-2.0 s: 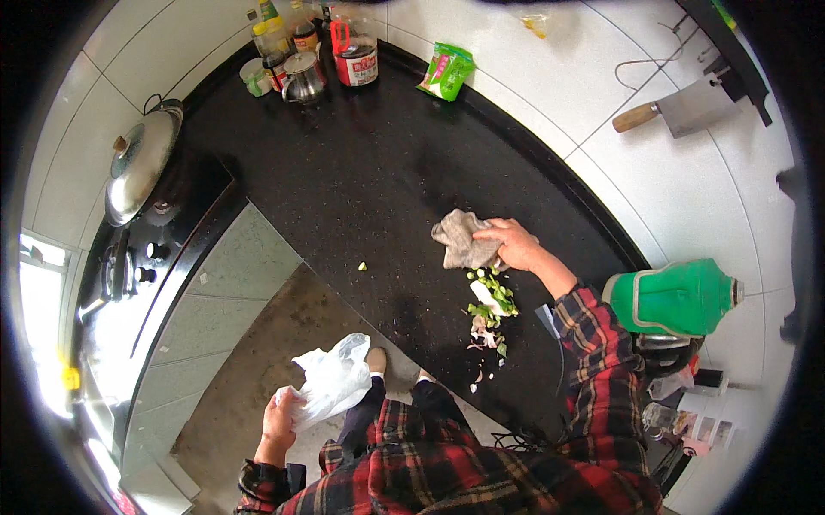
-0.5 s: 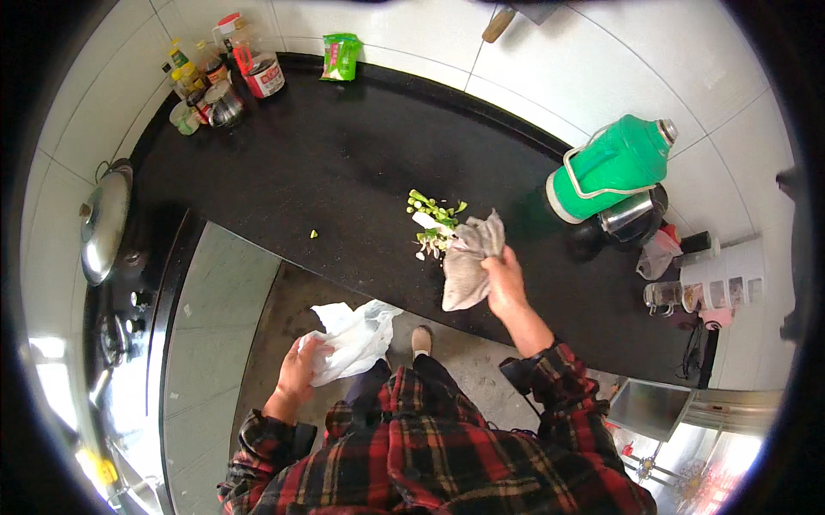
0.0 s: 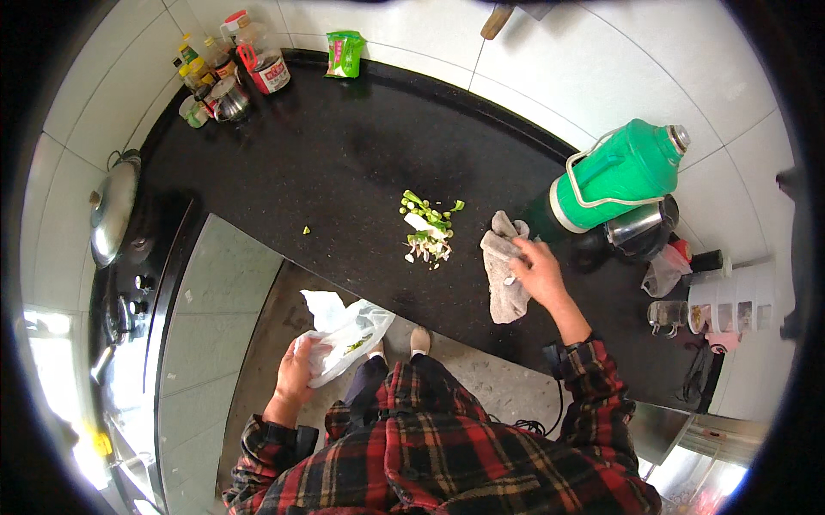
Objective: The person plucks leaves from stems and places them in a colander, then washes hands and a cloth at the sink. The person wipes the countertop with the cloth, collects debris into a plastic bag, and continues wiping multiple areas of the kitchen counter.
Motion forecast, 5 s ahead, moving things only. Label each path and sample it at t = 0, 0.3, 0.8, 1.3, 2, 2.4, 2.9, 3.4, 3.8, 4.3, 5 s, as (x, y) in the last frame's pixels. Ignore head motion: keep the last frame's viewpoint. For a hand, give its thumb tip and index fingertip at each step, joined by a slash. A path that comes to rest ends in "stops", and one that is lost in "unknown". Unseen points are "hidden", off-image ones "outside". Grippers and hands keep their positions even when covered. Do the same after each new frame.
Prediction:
white plastic bag: (344, 336) (343, 339) (341, 342) (327, 331) (334, 330) (341, 332) (330, 339) (316, 332) (300, 314) (304, 326) (328, 328)
pile of green vegetable scraps: (429, 228) (429, 228) (429, 228) (422, 219) (447, 230) (380, 292) (420, 212) (420, 212) (420, 212) (420, 212) (422, 252)
small green stem piece: (307, 230) (307, 230) (307, 230) (307, 230) (307, 230) (307, 230) (307, 230) (307, 230) (305, 237) (302, 307) hidden
left hand: (305, 338)/(319, 337) (301, 341)/(314, 340) (299, 342)/(314, 330) (290, 333)/(306, 320) (294, 323)/(308, 308) (306, 326)/(320, 309) (296, 331)/(309, 313) (278, 327)/(296, 313) (265, 319)/(284, 306) (265, 318)/(280, 304) (282, 322)/(301, 312)
right hand: (515, 267)/(516, 242) (509, 283)/(502, 273) (480, 227)/(479, 222) (419, 245)/(419, 226) (449, 225)/(445, 216) (379, 295)/(371, 292) (340, 332)/(344, 331) (333, 302)/(339, 300) (311, 244)/(317, 240) (314, 307)/(316, 301) (422, 238)/(429, 230)

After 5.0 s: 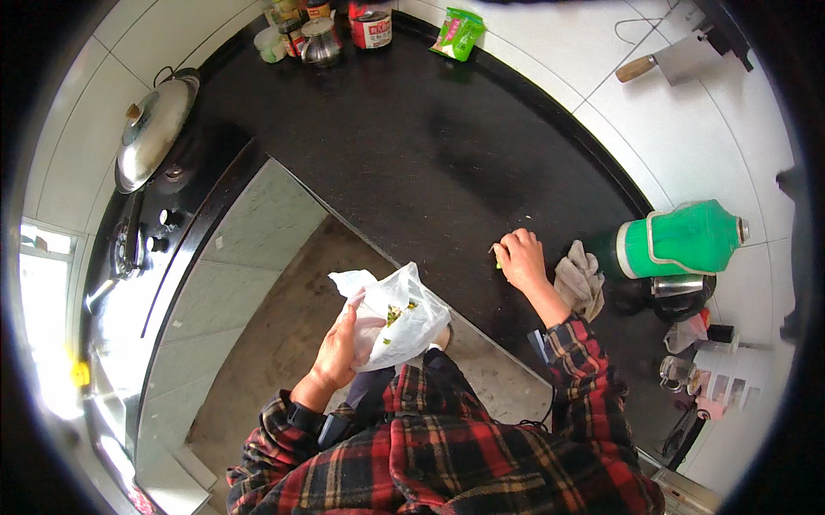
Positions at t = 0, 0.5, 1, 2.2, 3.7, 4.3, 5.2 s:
beige cleaning cloth: (580, 281) (580, 281) (580, 281) (580, 281) (580, 281) (565, 278) (565, 293)
white plastic bag: (396, 318) (410, 324) (417, 326) (412, 328) (413, 334) (412, 329) (404, 322)
pile of green vegetable scraps: (500, 260) (494, 251) (511, 240) (412, 325) (415, 330) (413, 330) (407, 327)
left hand: (349, 303)/(364, 293) (372, 308)/(384, 297) (381, 311)/(390, 299) (385, 305)/(396, 293) (377, 312)/(390, 304) (361, 311)/(374, 305) (357, 310)/(370, 307)
right hand: (499, 245)/(507, 239) (483, 258)/(500, 245) (507, 244)/(514, 238) (415, 321)/(414, 316) (422, 329)/(421, 327) (557, 282)/(579, 259) (566, 298)/(578, 274)

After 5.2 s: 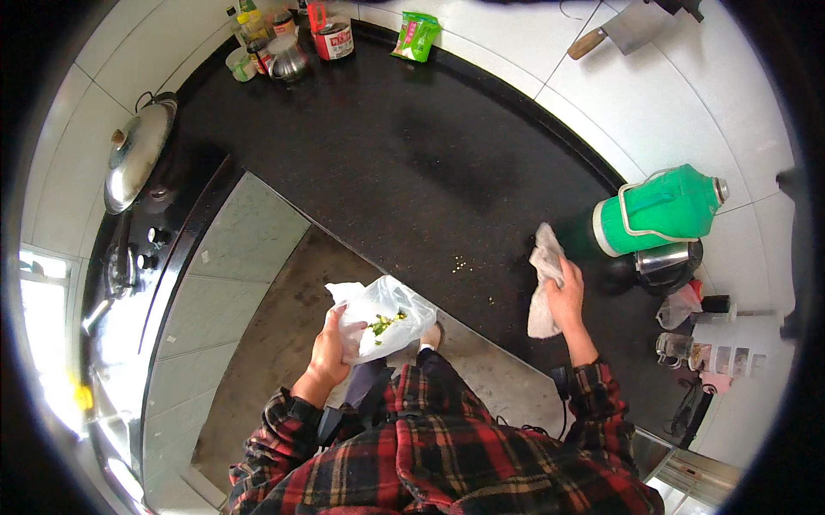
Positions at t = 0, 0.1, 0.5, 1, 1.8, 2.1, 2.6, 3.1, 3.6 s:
beige cleaning cloth: (545, 277) (547, 292) (462, 252) (500, 273) (459, 212) (472, 185) (354, 102) (295, 234) (330, 194)
white plastic bag: (384, 318) (382, 317) (381, 315) (377, 310) (324, 288) (307, 276) (287, 265) (287, 273) (296, 288)
pile of green vegetable scraps: (385, 322) (384, 320) (381, 319) (383, 310) (324, 290) (306, 275) (290, 257) (293, 275) (297, 290)
left hand: (336, 309)/(350, 306) (336, 309)/(350, 307) (339, 305)/(353, 301) (333, 299)/(348, 296) (279, 283)/(297, 279) (262, 279)/(277, 274) (270, 313)/(242, 270) (252, 269)/(272, 268) (246, 288)/(266, 283)
right hand: (547, 282)/(557, 257) (544, 296)/(558, 271) (454, 282)/(459, 253) (506, 277)/(515, 251) (470, 220)/(484, 199) (474, 178)/(493, 161) (358, 112)/(356, 95) (330, 243)/(314, 225) (353, 232)/(345, 210)

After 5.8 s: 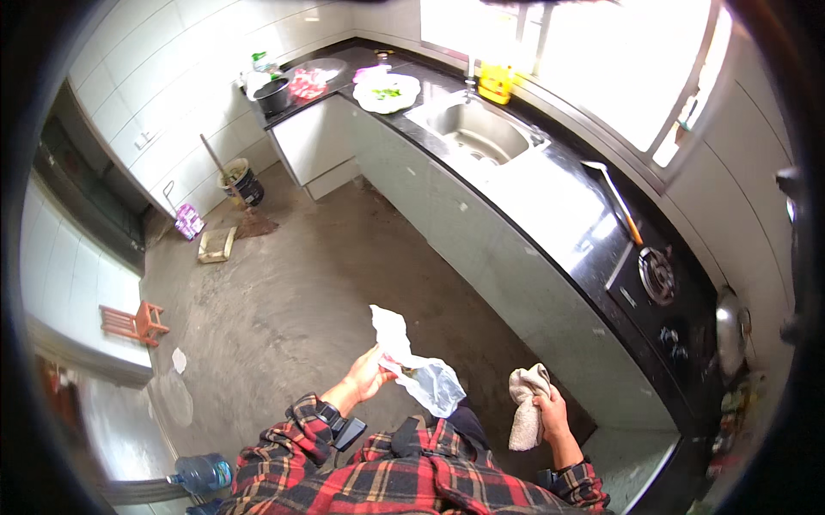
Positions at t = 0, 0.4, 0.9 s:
beige cleaning cloth: (527, 403) (492, 296) (534, 212)
white plastic bag: (420, 373) (364, 300) (337, 226)
left hand: (382, 347)/(397, 355) (302, 285)/(315, 291) (295, 220)/(302, 232)
right hand: (534, 404)/(534, 385) (495, 287)/(489, 276) (539, 202)/(538, 192)

